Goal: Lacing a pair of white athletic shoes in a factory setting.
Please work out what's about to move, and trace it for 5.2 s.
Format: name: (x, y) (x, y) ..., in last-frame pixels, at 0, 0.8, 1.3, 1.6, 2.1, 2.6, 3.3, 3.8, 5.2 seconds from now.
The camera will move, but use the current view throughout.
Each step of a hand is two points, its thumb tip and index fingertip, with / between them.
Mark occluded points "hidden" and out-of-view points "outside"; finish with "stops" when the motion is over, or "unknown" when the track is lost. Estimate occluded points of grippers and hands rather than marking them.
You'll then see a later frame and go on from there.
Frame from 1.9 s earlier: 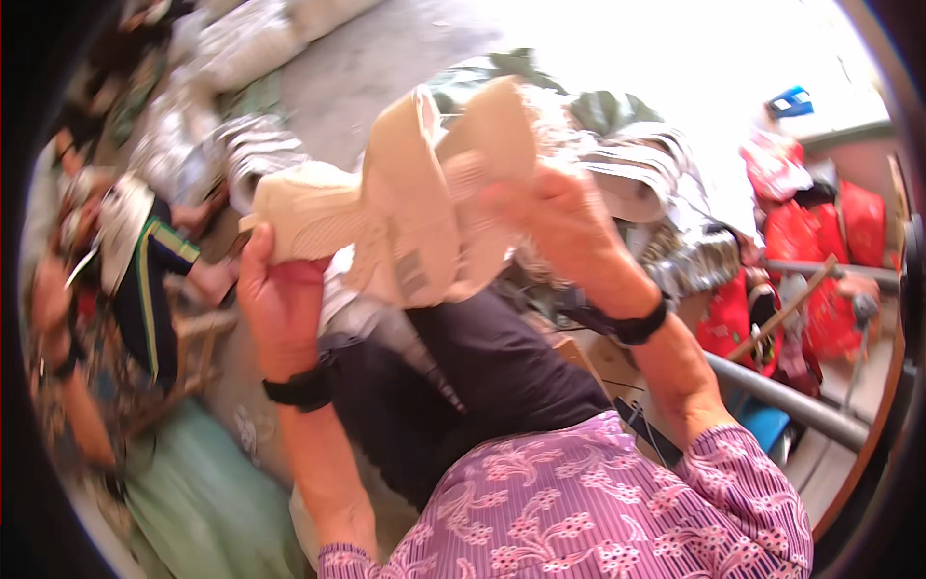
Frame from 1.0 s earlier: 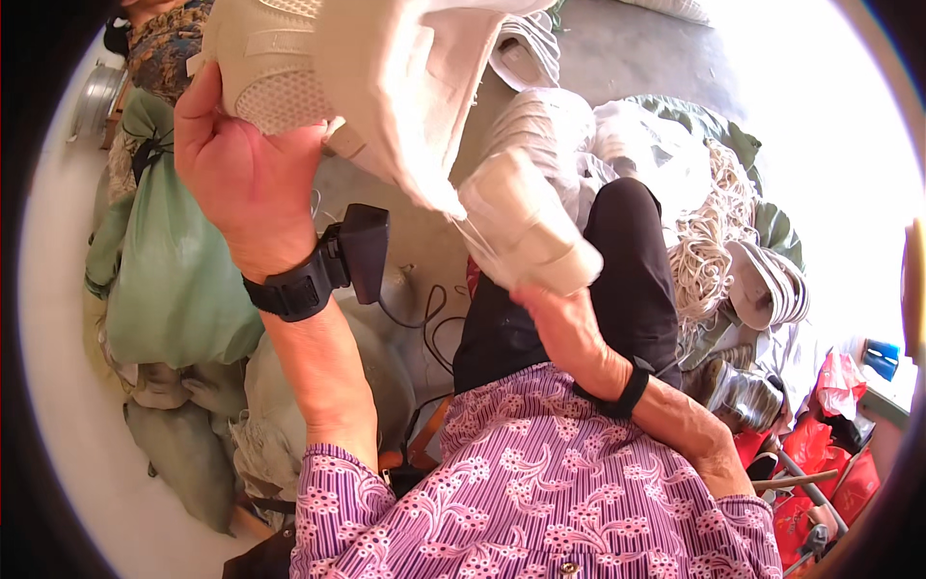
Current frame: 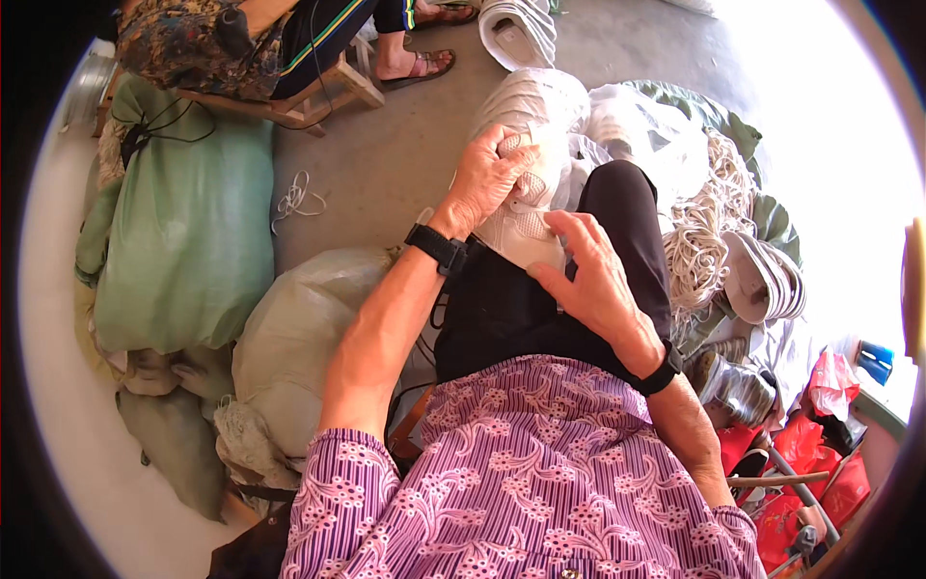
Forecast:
white athletic shoe upper: (521, 210) (514, 252) (515, 244) (517, 243) (515, 256) (514, 256) (509, 266) (494, 248) (511, 240)
left hand: (543, 152)/(534, 151) (524, 164)/(506, 186) (541, 210)/(519, 159) (524, 197)/(507, 158) (490, 178)/(493, 177) (519, 170)/(514, 161) (551, 177)/(528, 180) (484, 160)/(482, 169) (673, 202)/(679, 237)
right hand: (538, 267)/(552, 219) (530, 211)/(537, 149) (583, 203)/(550, 149) (582, 208)/(552, 158) (564, 213)/(533, 178) (529, 224)/(538, 182) (538, 277)/(532, 258) (637, 208)/(638, 200) (608, 379)/(604, 367)

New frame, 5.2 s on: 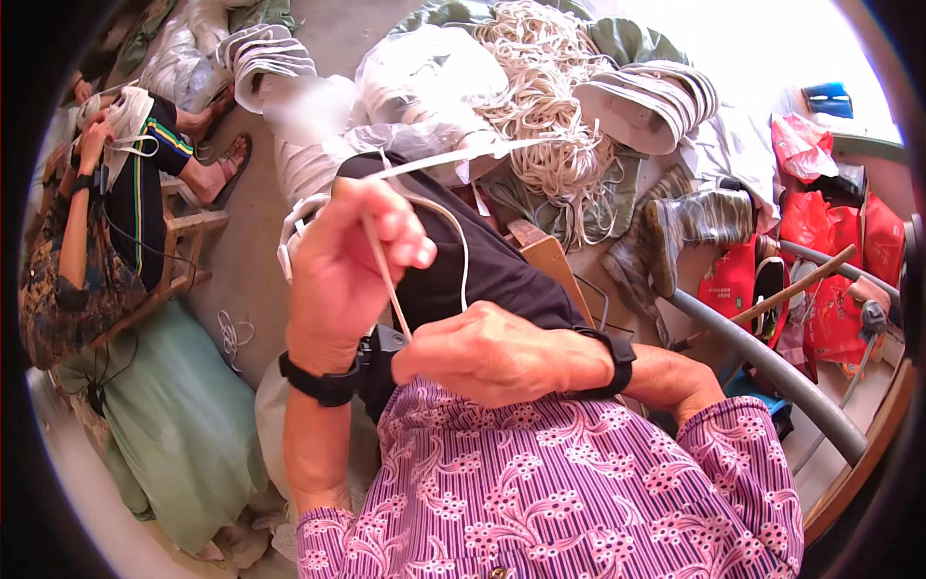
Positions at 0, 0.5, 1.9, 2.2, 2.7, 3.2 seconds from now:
white athletic shoe upper: (297, 232) (297, 232) (297, 232) (297, 232) (303, 322) (311, 312)
flat white shoelace: (394, 289) (310, 338) (332, 351) (375, 323) stops
left hand: (348, 184)/(378, 210) (82, 389)/(101, 413) (187, 381)/(190, 372) (297, 300)/(308, 298) (304, 274)/(310, 275) (307, 257)/(305, 262)
right hand: (435, 377)/(414, 374) (591, 291)/(577, 290) (513, 273)/(521, 274) (393, 261)/(391, 253) (374, 278)/(344, 277) (381, 280)/(353, 276)

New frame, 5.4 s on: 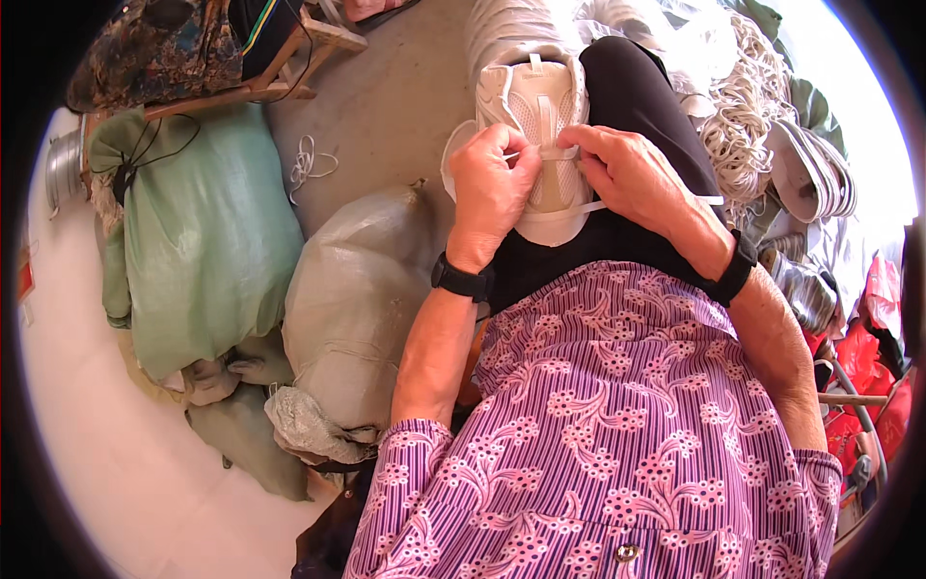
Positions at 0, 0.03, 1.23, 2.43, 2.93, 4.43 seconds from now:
flat white shoelace: (557, 156) (557, 157) (559, 146) (582, 135) (447, 169) (596, 157)
left hand: (533, 146)/(525, 149) (533, 146)/(525, 148) (554, 147)/(548, 142) (521, 186)/(530, 203) (172, 319)/(171, 319) (534, 93)/(576, 104)
right hand: (591, 156)/(571, 143) (591, 155)/(571, 143) (584, 143)/(577, 135) (734, 110)/(740, 121) (861, 181)/(858, 168) (575, 62)/(548, 50)

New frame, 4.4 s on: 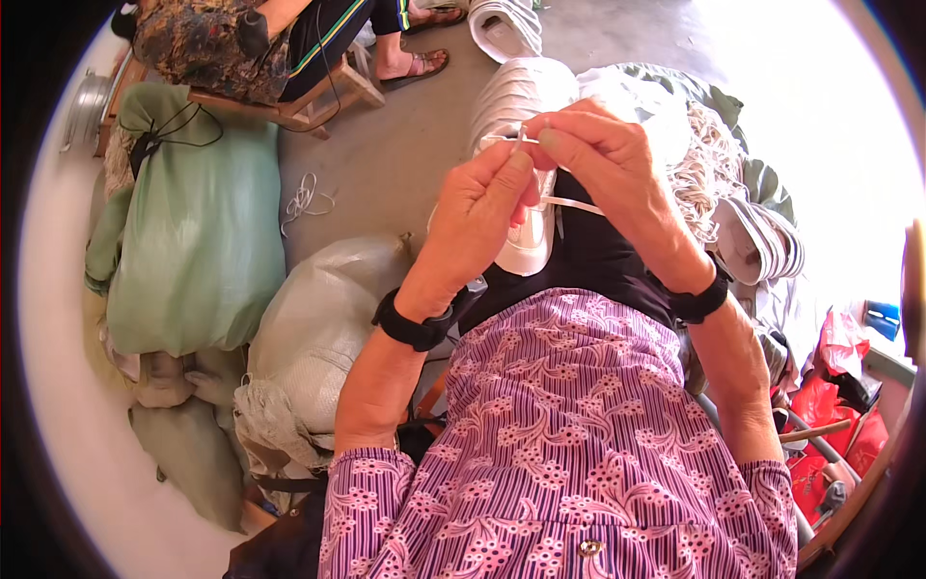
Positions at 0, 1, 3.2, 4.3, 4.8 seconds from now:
flat white shoelace: (557, 200) (524, 188) (498, 194) (530, 181) (535, 179)
left hand: (522, 154)/(548, 166) (502, 177)/(483, 144) (384, 178)/(399, 175) (543, 185)/(540, 200) (542, 181)/(534, 196)
right hand: (550, 136)/(535, 128) (713, 11)/(700, 10) (559, 201)/(565, 201) (552, 214)/(557, 206) (548, 208)/(550, 190)

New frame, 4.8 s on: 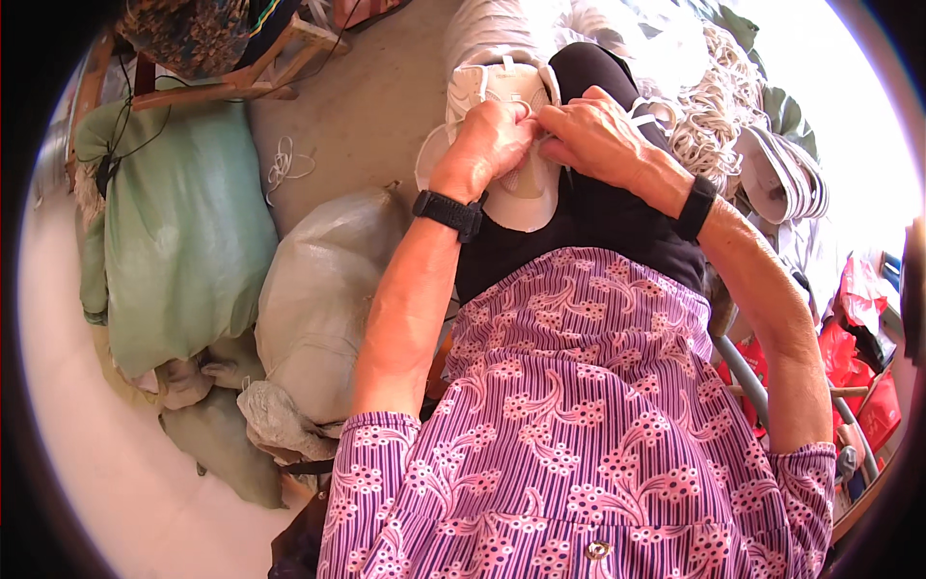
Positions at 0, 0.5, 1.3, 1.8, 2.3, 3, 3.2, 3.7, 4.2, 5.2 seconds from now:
white athletic shoe upper: (518, 152) (511, 150) (510, 137) (511, 129) (509, 132) (511, 146) (512, 147) (513, 148) (505, 147) (505, 147)
flat white shoelace: (532, 119) (547, 123) (582, 137) (595, 128) (608, 136) (531, 139) (524, 138) (520, 139) (494, 151) (496, 148)
left hand: (541, 121)/(534, 138) (550, 131)/(541, 139) (567, 162)/(561, 156) (564, 159)/(556, 157) (561, 154)/(561, 147) (510, 147)/(506, 134) (515, 147)/(510, 133) (506, 147)/(498, 144) (483, 155)/(479, 200) (413, 175)/(398, 156)
right hand: (550, 151)/(551, 131) (555, 147)/(558, 134) (569, 35)/(562, 44) (649, 52)/(645, 57) unknown

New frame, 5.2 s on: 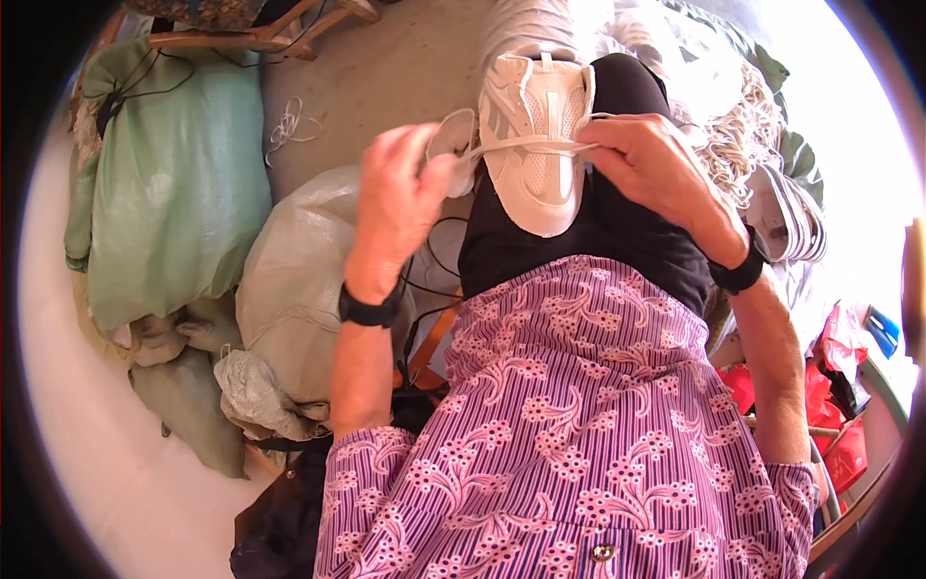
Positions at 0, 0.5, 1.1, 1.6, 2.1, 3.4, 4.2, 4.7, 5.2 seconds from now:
flat white shoelace: (532, 143) (552, 142) (539, 150) (547, 142) (542, 127) (538, 147) (533, 146) (548, 133) (537, 136)
left hand: (439, 155)/(426, 132) (528, 141)/(530, 132) (521, 141)/(517, 149) (529, 138)/(525, 128) (510, 148)/(525, 122) (523, 157)/(526, 144) (512, 159)/(508, 134) (459, 142)/(457, 135) (383, 123)/(394, 112)
right hand: (595, 144)/(587, 140) (566, 136)/(556, 134) (568, 156)/(555, 141) (567, 153)/(552, 141) (554, 133)/(549, 131) (545, 131)/(539, 129) (578, 105)/(568, 92) (691, 79)/(688, 75) (626, 101)/(626, 98)

